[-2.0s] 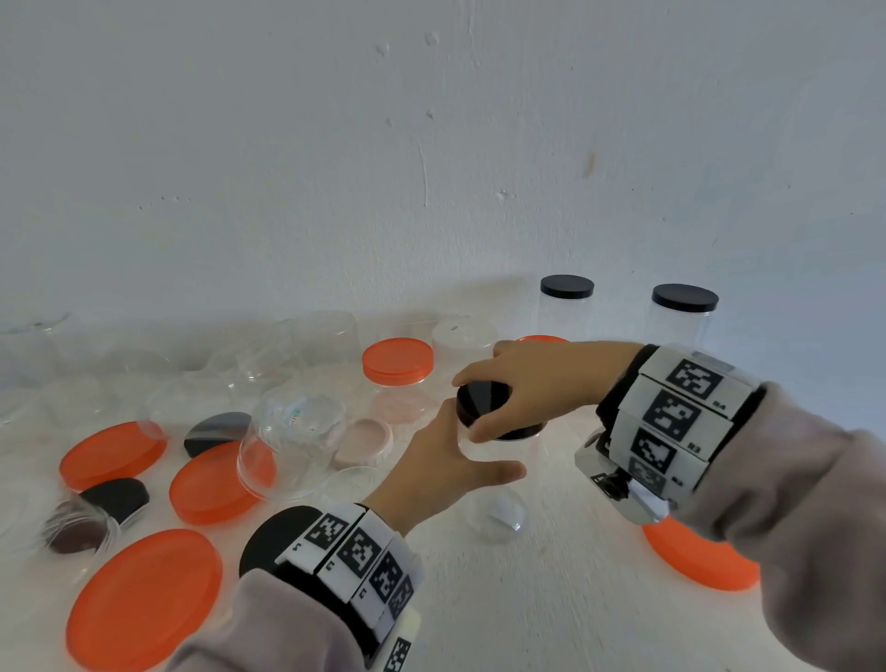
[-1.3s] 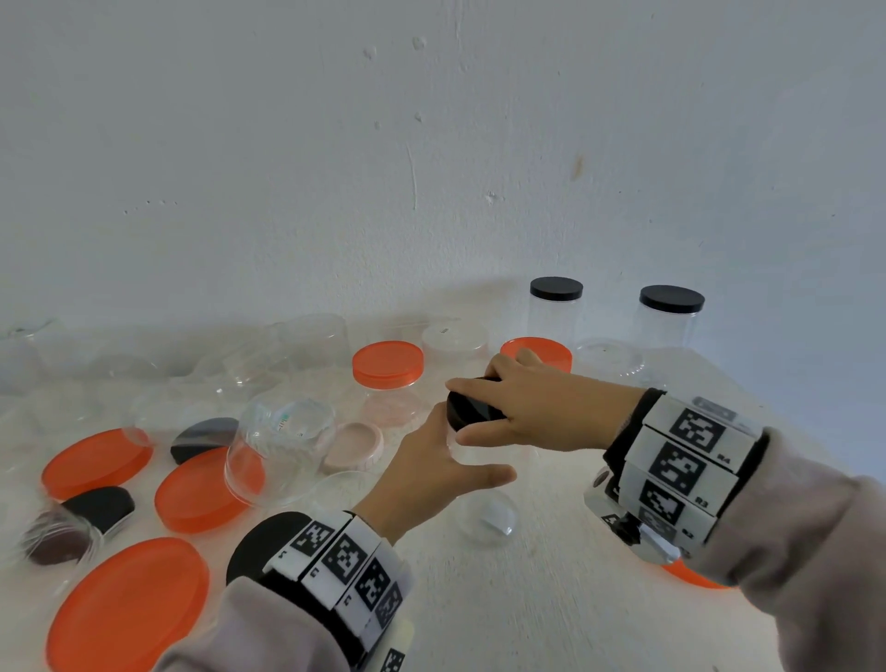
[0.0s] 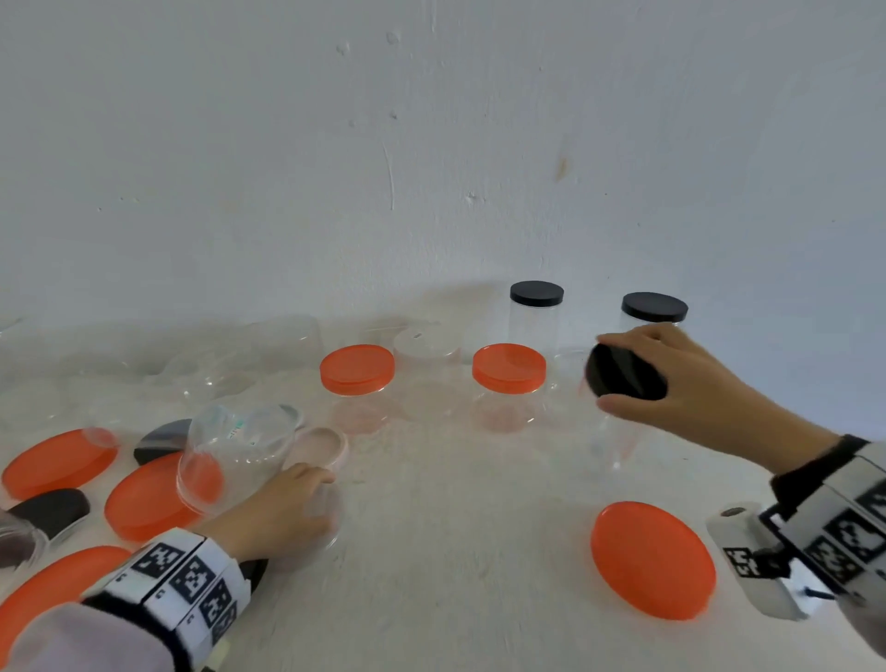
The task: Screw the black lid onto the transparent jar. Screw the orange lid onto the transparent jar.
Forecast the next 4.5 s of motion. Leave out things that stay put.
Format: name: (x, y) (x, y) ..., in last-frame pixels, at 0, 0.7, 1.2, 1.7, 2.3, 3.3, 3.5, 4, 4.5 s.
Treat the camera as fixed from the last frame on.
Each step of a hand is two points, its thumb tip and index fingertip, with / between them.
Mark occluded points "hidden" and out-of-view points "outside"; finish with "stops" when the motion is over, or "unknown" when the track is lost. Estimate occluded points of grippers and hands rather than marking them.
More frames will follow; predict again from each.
black lid: (624, 374) (714, 340) (726, 342) stops
tall transparent jar: (619, 427) (698, 401) (707, 397) stops
orange lid: (652, 558) (652, 558) (676, 551) (610, 492) (472, 405) (352, 435) (364, 447) (411, 476) (397, 487)
short transparent jar: (572, 387) (572, 387) (572, 387) (586, 390) (560, 417) (418, 470) (421, 486) (408, 535) (399, 546)
left hand: (335, 512)/(337, 466) (484, 504)/(475, 453) (665, 606)/(673, 513) (615, 547)/(599, 448) (494, 412)/(446, 366) (382, 438)/(360, 392) (401, 463)/(375, 398) (433, 519)/(410, 410) (396, 553)/(381, 434)
right hand: (599, 403)/(591, 343) (693, 346)/(701, 354) (620, 342)/(626, 309) (560, 392)/(576, 341) (557, 445)/(557, 363) (411, 505)/(444, 433) (422, 536)/(448, 455) (419, 561)/(438, 460) (413, 544)/(414, 415)

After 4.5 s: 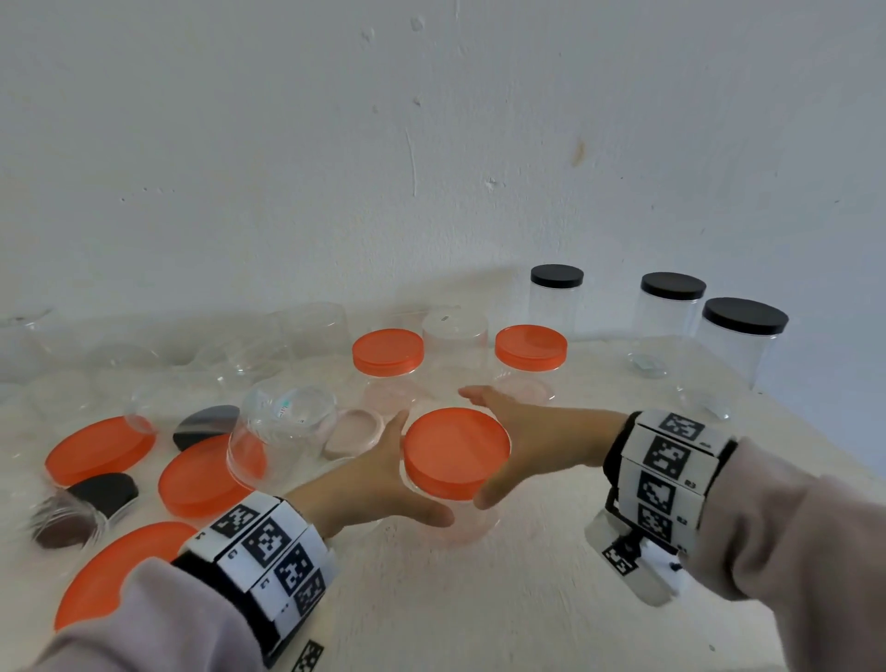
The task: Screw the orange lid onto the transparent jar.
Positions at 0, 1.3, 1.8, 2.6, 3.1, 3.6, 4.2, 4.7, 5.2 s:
left hand: (453, 517)/(425, 408) (453, 524)/(432, 436) (453, 524)/(433, 437) (454, 524)/(439, 423) (455, 524)/(438, 424) (455, 524)/(435, 434) stops
right hand: (472, 506)/(457, 389) (423, 495)/(423, 412) (405, 472)/(433, 409) (444, 502)/(400, 426) (442, 500)/(401, 425) (452, 512)/(407, 422) (443, 505)/(406, 422) stops

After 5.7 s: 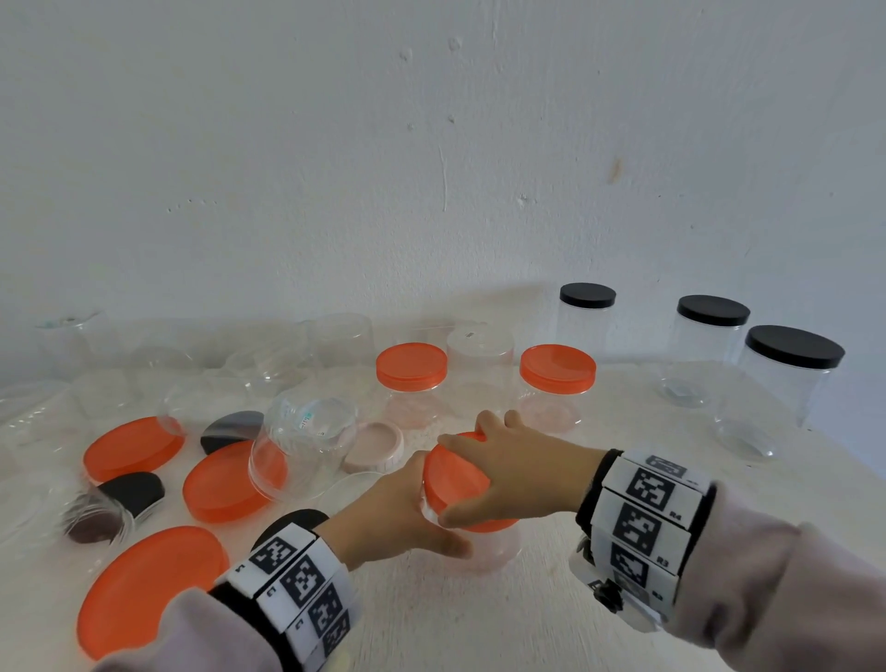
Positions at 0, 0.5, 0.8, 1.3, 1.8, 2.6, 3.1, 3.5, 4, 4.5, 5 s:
orange lid: (471, 484) (476, 472) (478, 433) (484, 405) (492, 406) stops
short transparent jar: (476, 542) (481, 531) (483, 482) (490, 452) (489, 451) (489, 451) (489, 451) (489, 451) (489, 451) hidden hidden
orange lid: (147, 586) (147, 586) (147, 586) (147, 586) (147, 586) (128, 594) (401, 489) (555, 443) (556, 464) (515, 479) (515, 490)
wide transparent jar: (303, 448) (303, 448) (303, 448) (299, 423) (209, 388) (106, 418) (230, 431) (418, 470) (511, 515) (504, 544) (505, 550)
left hand: (477, 551)/(454, 451) (459, 516)/(451, 429) (392, 445)/(384, 373) (353, 454)/(336, 376) (269, 379)/(222, 301) (188, 423)/(103, 334) (309, 427)/(268, 406) (451, 490)/(419, 436) (511, 565)/(480, 467) (510, 561)/(507, 456) (512, 562)/(492, 460)
right hand: (439, 519)/(434, 436) (442, 505)/(438, 426) (455, 460)/(453, 398) (456, 424)/(466, 374) (284, 554)/(278, 477) (200, 646)/(167, 507) (425, 555)/(420, 425) (557, 482)/(548, 396) (549, 507)/(532, 405) (519, 528)/(464, 432) (481, 535)/(483, 440)

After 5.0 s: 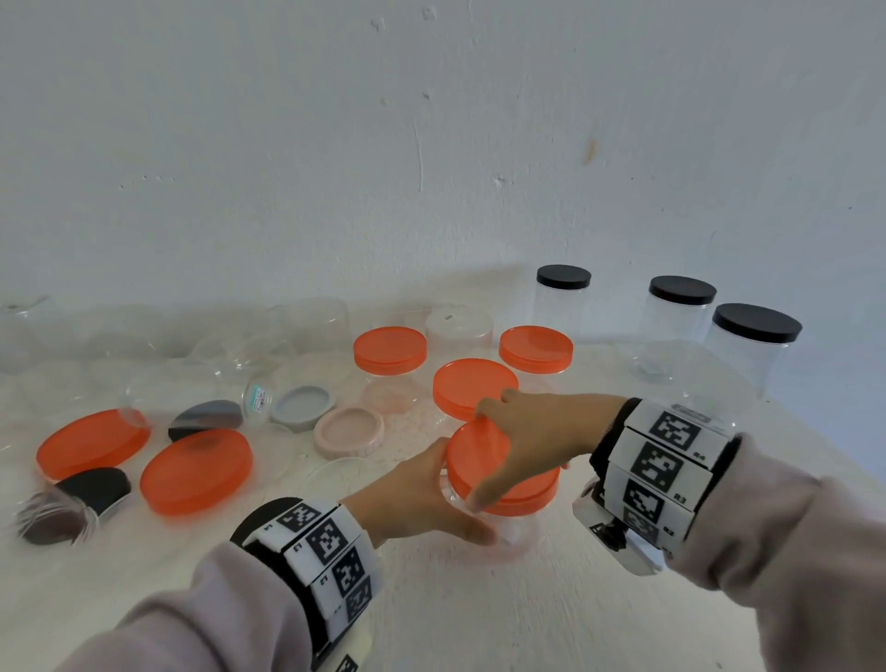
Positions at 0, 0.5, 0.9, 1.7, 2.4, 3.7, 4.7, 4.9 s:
right hand: (467, 513)/(465, 420) (468, 501)/(460, 419) (495, 521)/(445, 425) (460, 507)/(461, 417) (484, 520)/(452, 421) (465, 504)/(465, 422) (462, 506)/(471, 422) (480, 521)/(455, 417)

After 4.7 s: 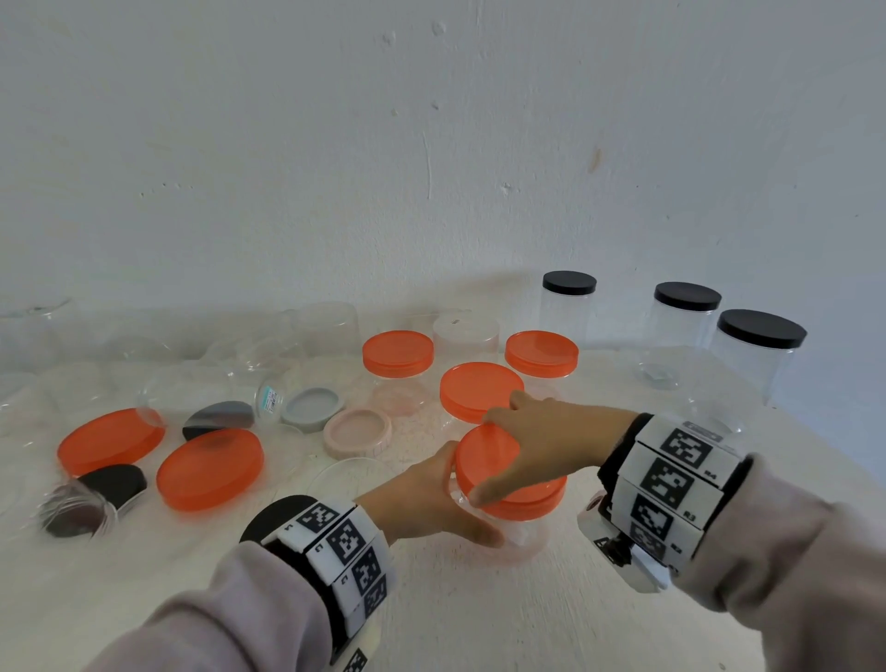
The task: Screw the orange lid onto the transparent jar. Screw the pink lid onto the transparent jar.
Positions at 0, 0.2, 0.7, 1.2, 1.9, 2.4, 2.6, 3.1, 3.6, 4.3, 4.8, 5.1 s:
orange lid: (509, 470) (511, 471) (509, 471) (505, 473) (504, 465) (504, 466) (504, 465) (521, 461) (595, 389) (571, 387) stops
wide transparent jar: (505, 531) (506, 531) (506, 532) (503, 534) (500, 532) (501, 534) (501, 533) (525, 533) (589, 437) (579, 435) stops
pink lid: (357, 432) (357, 432) (357, 432) (357, 432) (357, 432) (357, 432) (357, 432) (371, 428) (368, 429) (359, 413) (345, 406) (347, 406)
left hand: (503, 540)/(481, 443) (503, 540)/(481, 444) (508, 539)/(480, 441) (503, 542)/(482, 446) (504, 542)/(481, 443) (505, 541)/(481, 442) (488, 537)/(477, 454) (376, 441)/(359, 428) (389, 448)/(366, 404) (380, 430)/(361, 390) (370, 417)/(346, 377) (372, 417)/(347, 376)
right hand: (469, 504)/(478, 423) (486, 519)/(462, 418) (473, 510)/(464, 422) (465, 495)/(473, 418) (462, 493)/(474, 413) (465, 495)/(475, 415) (465, 496)/(475, 414) (499, 514)/(483, 418) (558, 400)/(575, 356) (421, 294)/(422, 267) (412, 331)/(396, 298) (413, 336)/(398, 314)

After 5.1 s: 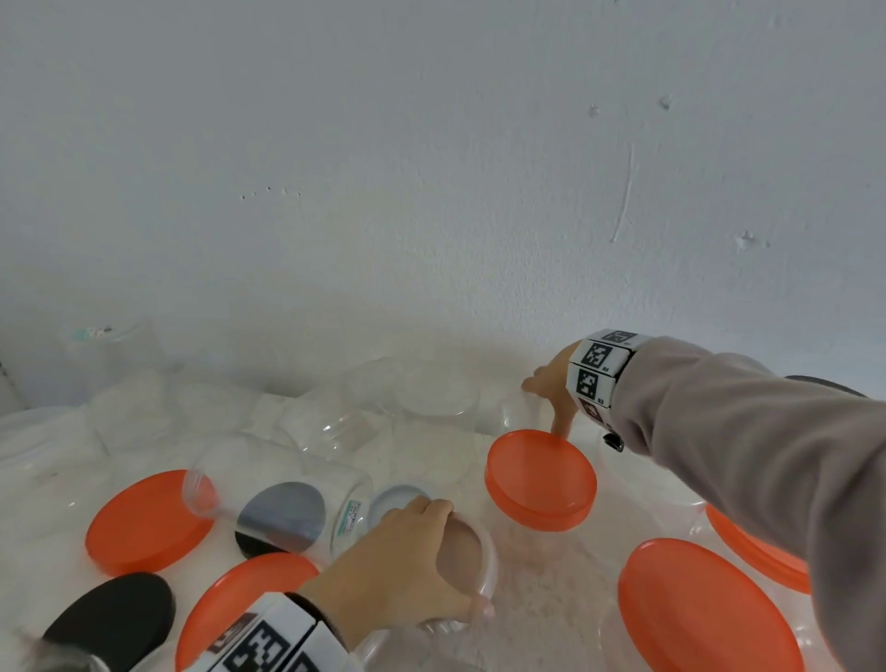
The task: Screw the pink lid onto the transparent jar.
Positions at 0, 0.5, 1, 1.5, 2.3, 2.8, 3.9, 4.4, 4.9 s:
pink lid: (460, 565) (452, 562) (457, 571) (459, 594) (474, 670) outside outside outside outside
transparent jar with label: (526, 412) (521, 406) (558, 386) (570, 330) (747, 561) outside outside outside outside
left hand: (500, 606)/(458, 493) (493, 599)/(450, 484) (504, 610)/(464, 503) (508, 614)/(460, 509) (506, 598)/(452, 543) (513, 613)/(467, 560) outside/(752, 662) outside/(734, 575) outside/(806, 621)
right hand: (547, 426)/(524, 383) (522, 389)/(546, 389) (575, 416)/(534, 339) (593, 400)/(580, 283) (853, 654)/(863, 371) outside outside outside outside

